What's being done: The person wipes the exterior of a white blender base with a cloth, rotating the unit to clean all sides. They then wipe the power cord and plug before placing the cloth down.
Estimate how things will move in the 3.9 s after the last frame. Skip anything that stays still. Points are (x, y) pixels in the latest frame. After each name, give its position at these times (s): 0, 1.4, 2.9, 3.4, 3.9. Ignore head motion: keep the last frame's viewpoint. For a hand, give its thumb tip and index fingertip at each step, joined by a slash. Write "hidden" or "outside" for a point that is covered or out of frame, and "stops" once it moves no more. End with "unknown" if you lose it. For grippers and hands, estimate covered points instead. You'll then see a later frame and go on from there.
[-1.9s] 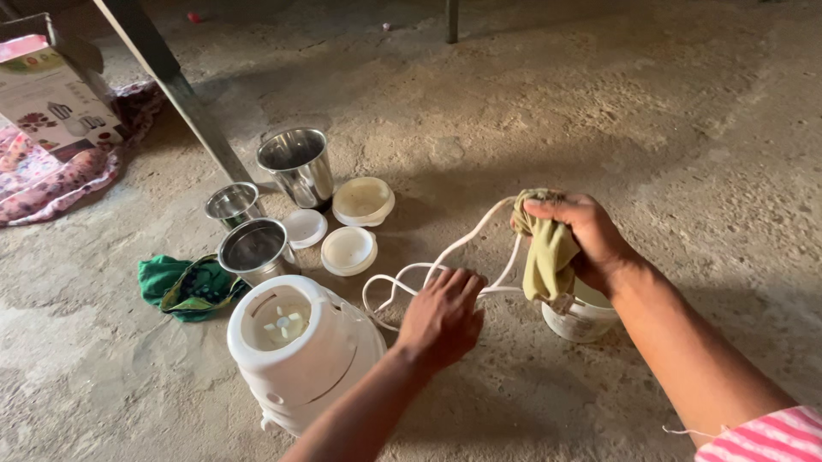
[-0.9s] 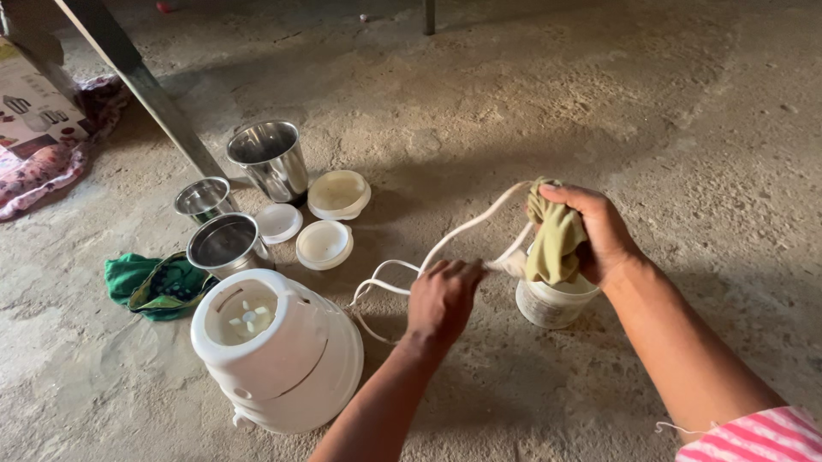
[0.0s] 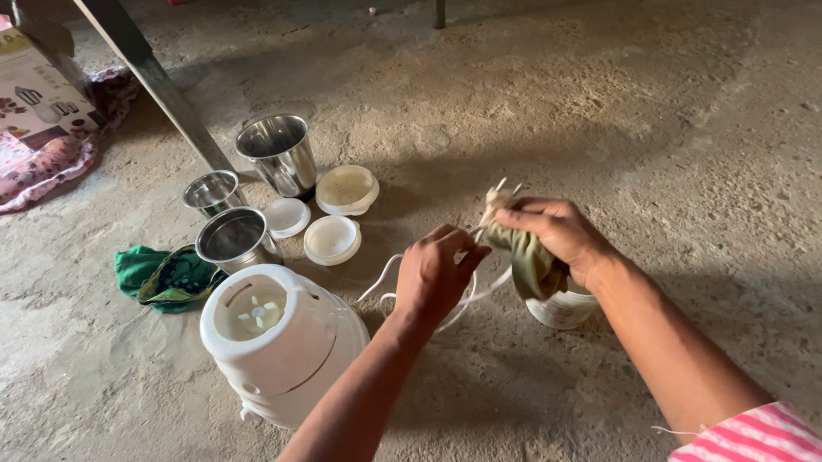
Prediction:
olive-yellow cloth: (530, 261) (503, 265) (523, 283) (502, 285) (517, 274)
white power cord with plug: (480, 234) (455, 274) (464, 288) (455, 279) (420, 264)
left hand: (485, 253)/(471, 255) (465, 233)/(468, 223) (465, 307)/(463, 278) (436, 324)/(441, 291) (488, 306)/(483, 279)
right hand: (504, 219)/(498, 220) (483, 252)/(476, 234) (548, 248)/(536, 239) (484, 294)/(490, 274) (506, 277)/(502, 273)

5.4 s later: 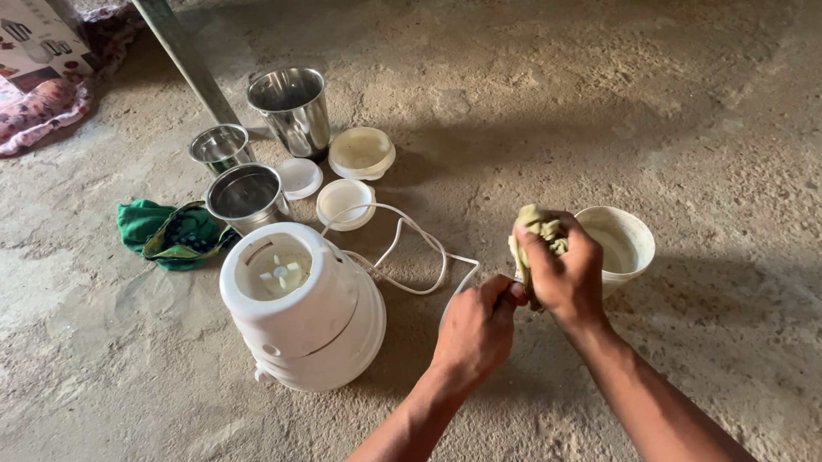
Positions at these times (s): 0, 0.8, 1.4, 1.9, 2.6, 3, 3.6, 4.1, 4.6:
olive-yellow cloth: (537, 239) (538, 243) (532, 246) (534, 256) (530, 261) (533, 263) (530, 258) (537, 269) (547, 271)
left hand: (515, 288)/(521, 295) (514, 290)/(510, 304) (484, 263)/(490, 277) (495, 277)/(500, 291) (499, 278)/(493, 285) (496, 275)/(490, 286) (491, 255)/(494, 274) (499, 259)/(506, 273) (508, 279)/(511, 278)
right hand: (525, 230)/(528, 217) (525, 226)/(524, 227) (523, 246)/(532, 199) (530, 227)/(526, 234) (525, 231)/(522, 242) (536, 233)/(534, 241) (509, 249)/(515, 228) (533, 230)/(530, 230) (530, 248)/(541, 254)

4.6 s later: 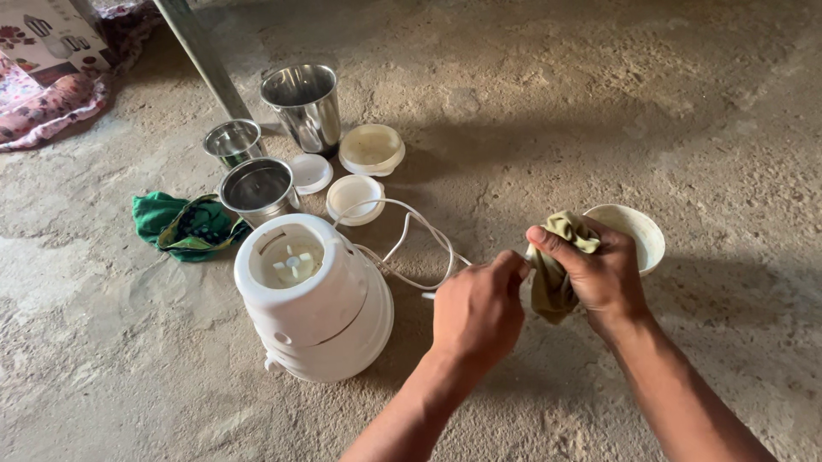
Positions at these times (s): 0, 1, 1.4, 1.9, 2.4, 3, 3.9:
olive-yellow cloth: (556, 263) (558, 273) (541, 271) (539, 283) (545, 280) (517, 276) (512, 254)
white power cord with plug: (451, 253) (448, 248) (449, 246) (439, 233) (438, 232) (428, 219) (405, 201)
left hand: (519, 268)/(521, 268) (508, 246)/(512, 264) (510, 247)/(504, 259) (509, 231)/(512, 247) (502, 218)/(508, 227) (489, 220)/(478, 220) (483, 242)/(463, 232)
right hand: (540, 240)/(551, 246) (599, 214)/(568, 224) (540, 244)/(525, 241) (521, 246)/(509, 265) (561, 228)/(521, 247) (498, 267)/(489, 234) (481, 265)/(478, 267)

